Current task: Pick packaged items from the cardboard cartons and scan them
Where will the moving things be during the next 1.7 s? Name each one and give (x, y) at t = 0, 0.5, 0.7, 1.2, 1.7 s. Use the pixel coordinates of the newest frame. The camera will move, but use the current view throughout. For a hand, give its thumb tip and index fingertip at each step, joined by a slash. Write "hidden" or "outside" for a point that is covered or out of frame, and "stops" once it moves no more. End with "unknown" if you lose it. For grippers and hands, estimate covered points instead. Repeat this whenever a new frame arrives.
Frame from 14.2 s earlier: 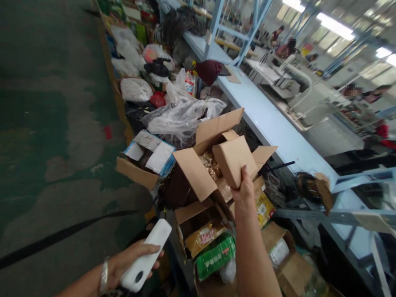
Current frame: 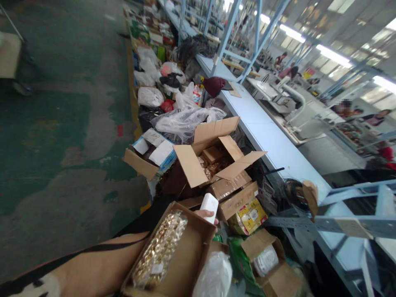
white smartphone: hidden hidden (203, 200) (191, 204) (181, 235)
plastic bag of white items: hidden hidden (241, 166) (218, 205) (199, 252)

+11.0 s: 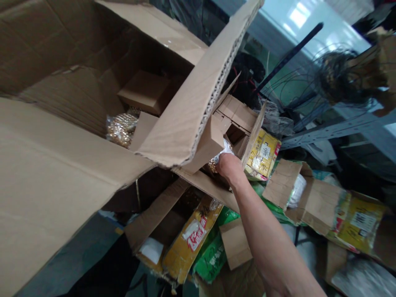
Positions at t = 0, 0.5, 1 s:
small clear packet of silver hardware: (225, 148) (224, 157) (394, 249)
right hand: (221, 165)/(221, 163) (230, 159)/(230, 162) (389, 252)/(355, 207)

